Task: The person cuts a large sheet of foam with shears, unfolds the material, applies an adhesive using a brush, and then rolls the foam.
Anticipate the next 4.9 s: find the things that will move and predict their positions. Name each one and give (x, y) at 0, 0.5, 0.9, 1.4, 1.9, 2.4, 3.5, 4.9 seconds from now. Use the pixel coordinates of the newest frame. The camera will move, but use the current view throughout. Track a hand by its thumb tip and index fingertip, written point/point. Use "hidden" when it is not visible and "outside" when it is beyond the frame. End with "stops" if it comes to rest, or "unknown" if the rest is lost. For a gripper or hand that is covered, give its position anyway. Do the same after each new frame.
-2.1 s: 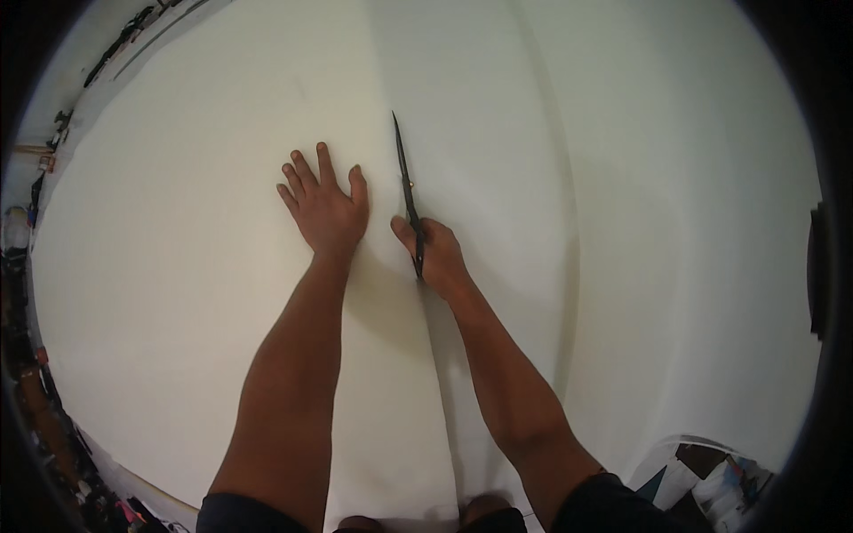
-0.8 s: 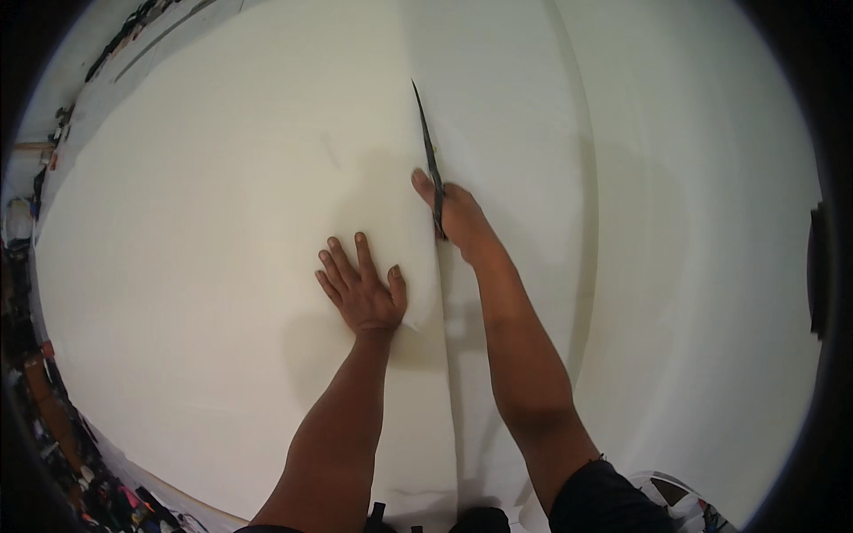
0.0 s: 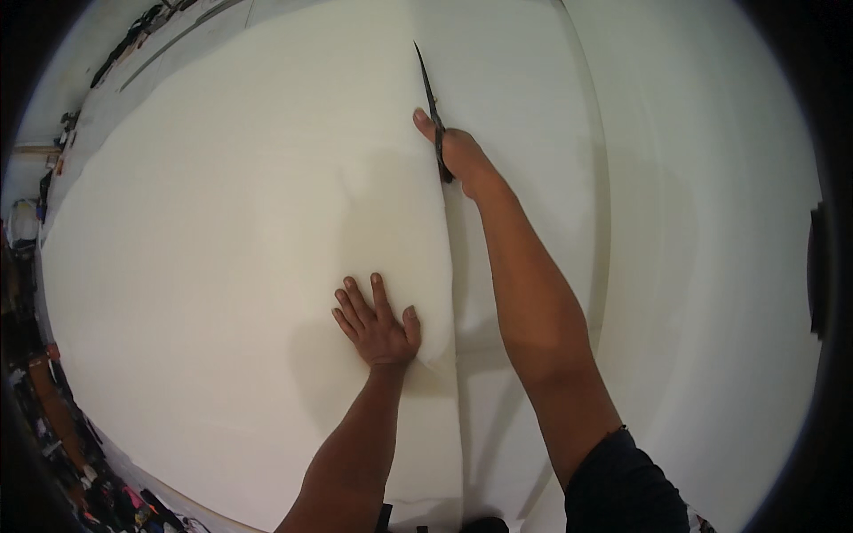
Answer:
large black shears: (435, 115) (426, 65) (423, 35) (420, 19) (456, 6) (529, 440) outside outside
long white foam sheet on a roll: (706, 253) (706, 253) (706, 253) (706, 253) (706, 253) (706, 253) (706, 253) (713, 477)
right hand: (416, 113)/(435, 157) (408, 57)/(418, 100) (401, 28)/(416, 63) (404, 7)/(410, 38) (438, 7)/(440, 37) (512, 452)/(537, 441) (516, 530)/(526, 523) (566, 514)/(574, 501)

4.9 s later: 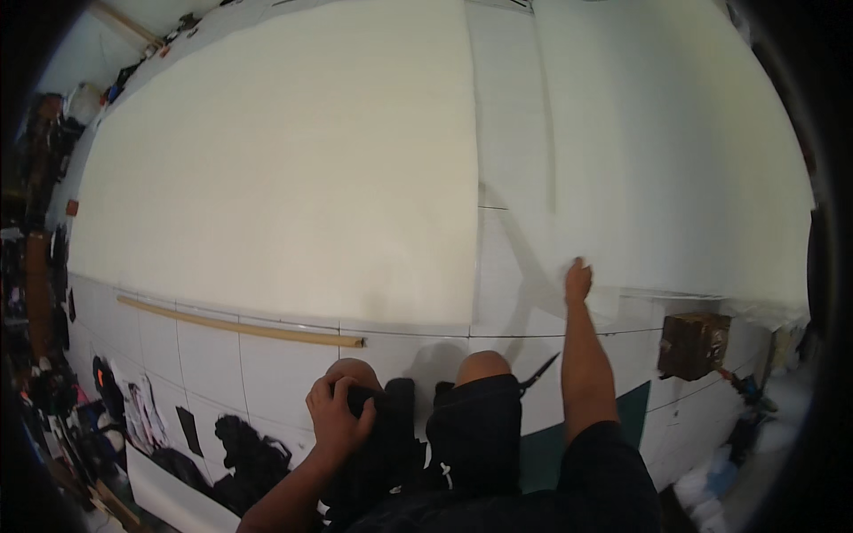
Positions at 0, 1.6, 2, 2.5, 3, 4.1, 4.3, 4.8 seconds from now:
long white foam sheet on a roll: (666, 153) (732, 78) hidden outside (134, 15) (75, 164) (58, 186) (71, 201)
left hand: (370, 405)/(352, 380) (146, 369)/(155, 325) (103, 424)/(105, 416) (84, 414)/(89, 414) (52, 360)/(55, 359) (47, 376)/(48, 377) (33, 334)/(35, 334) (43, 317)/(46, 319)
right hand: (577, 256)/(582, 264) (693, 20)/(686, 25) unknown

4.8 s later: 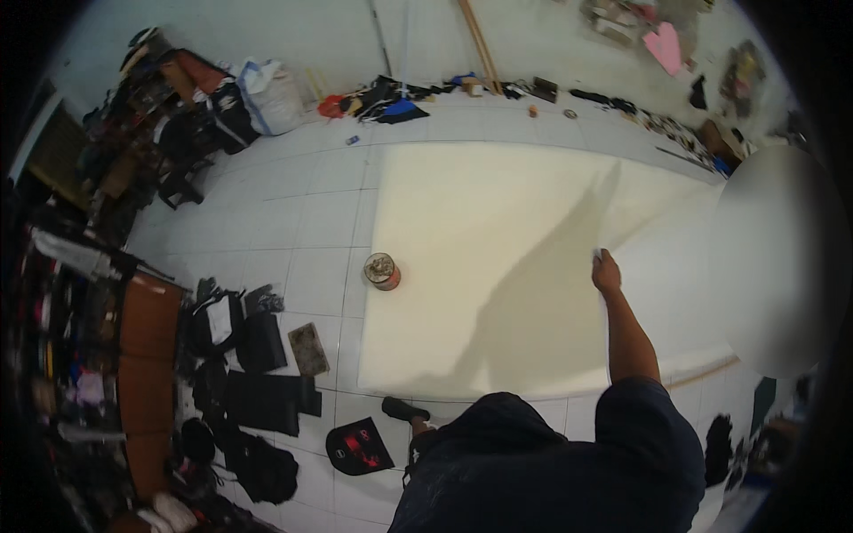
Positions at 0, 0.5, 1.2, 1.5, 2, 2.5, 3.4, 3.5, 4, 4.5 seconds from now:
long white foam sheet on a roll: (660, 280) (667, 258) (587, 213) (580, 234) (453, 258) stops
left hand: (369, 506)/(372, 505) (212, 339)/(216, 342) (257, 224)/(258, 227) (284, 148)/(283, 151) (280, 203)/(287, 206) (263, 199)/(260, 205) (325, 205)/(332, 212) (324, 203)/(330, 210) (325, 202)/(331, 211) (422, 192)/(434, 190)
right hand: (595, 258)/(601, 252) (517, 255)/(523, 250) (394, 269)/(405, 274) (371, 324)/(379, 335) (267, 249)/(274, 258) (263, 251)/(258, 259) (356, 333)/(362, 342) (361, 333)/(368, 344) (407, 317)/(416, 335) (365, 302)/(389, 318)

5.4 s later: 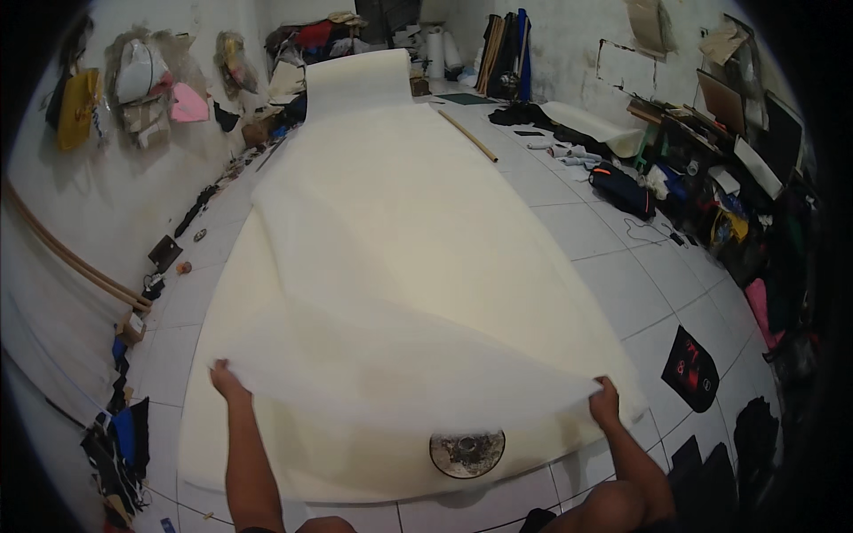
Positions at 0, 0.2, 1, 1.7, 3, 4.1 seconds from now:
long white foam sheet on a roll: (386, 240) (374, 240) (378, 272) (406, 195) (418, 293) (395, 310)
left hand: (226, 361)/(228, 357) (159, 332)/(156, 325) (208, 435)/(197, 424) (91, 291)/(91, 284) (242, 463)/(233, 460) (304, 463)/(310, 462)
right hand: (589, 390)/(594, 384) (583, 354)/(597, 353) (630, 344)/(630, 323) unknown

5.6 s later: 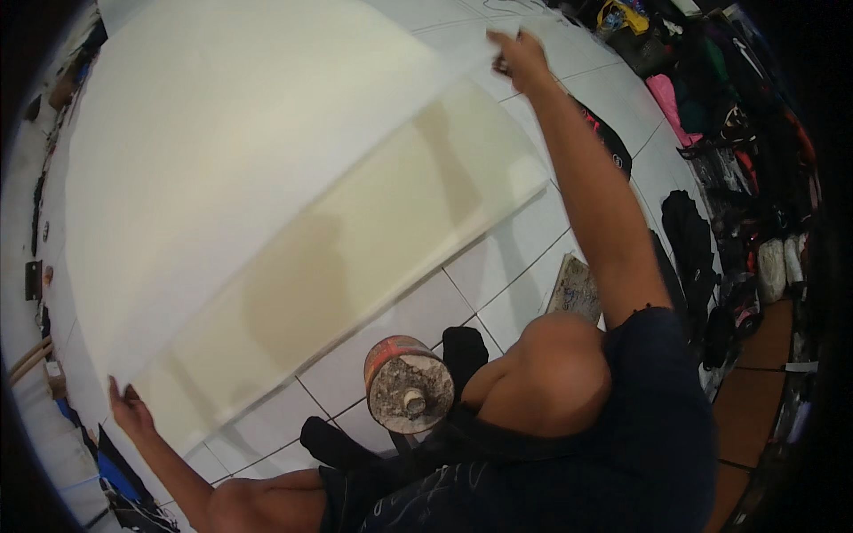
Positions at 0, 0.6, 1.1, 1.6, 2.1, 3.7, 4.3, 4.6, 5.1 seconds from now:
long white foam sheet on a roll: (233, 140) (283, 152) (286, 135) (295, 134) (296, 133) (306, 150) (302, 198) (252, 234) (187, 236)
left hand: (110, 379)/(117, 372) (203, 397)/(212, 390) (206, 408)/(218, 401) (209, 408)/(221, 405) (152, 409)/(160, 403) (208, 411)/(220, 404) (214, 408)/(214, 407) (214, 400)/(221, 407) (143, 432)/(145, 448)
right hand: (490, 35)/(502, 38) (516, 171)/(515, 179) (513, 193)/(513, 206) (535, 179)/(543, 194) (544, 89)/(543, 100) (503, 167)/(520, 149) (534, 150)/(539, 144) (441, 248)/(433, 217) (443, 255)/(434, 218)

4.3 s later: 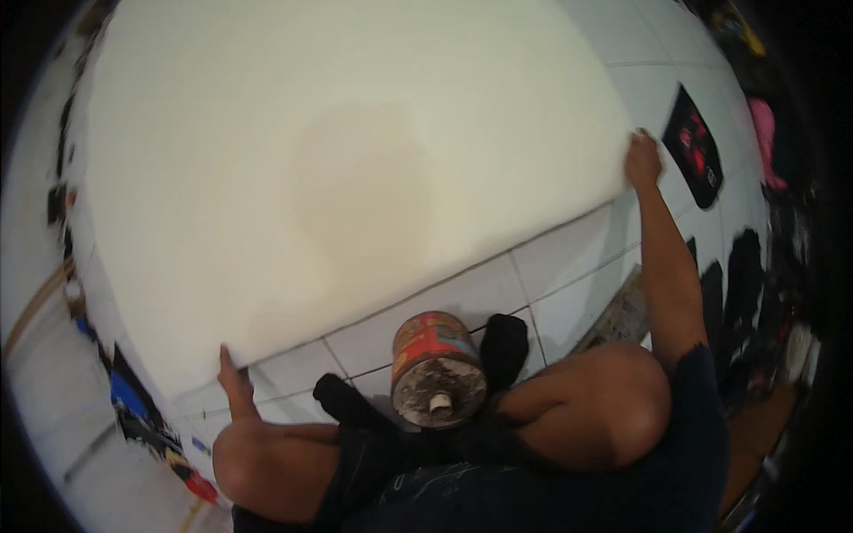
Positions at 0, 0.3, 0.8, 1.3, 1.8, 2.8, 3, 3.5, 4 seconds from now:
long white foam sheet on a roll: (340, 133) (277, 173) (198, 178) (174, 210) (193, 189) (265, 172) stops
red-orange adhesive can: (436, 370) (436, 370) (436, 370) (436, 370) (436, 370) (436, 370) (433, 375) (427, 378) (324, 254)
left hand: (227, 353)/(228, 348) (227, 346)/(235, 349) (155, 376)/(157, 388) (178, 381)/(183, 386) (196, 369)/(203, 378) (278, 317)/(243, 295) (273, 316)/(239, 296) (270, 315)/(238, 295) (279, 321)/(243, 298)
right hand: (625, 128)/(631, 123) (501, 222)/(500, 185) (501, 230)/(499, 183) (513, 225)/(508, 175) (517, 226)/(511, 177) (451, 317)/(444, 278) (465, 413)/(442, 391) (441, 403)/(435, 381) (340, 287)/(355, 251)

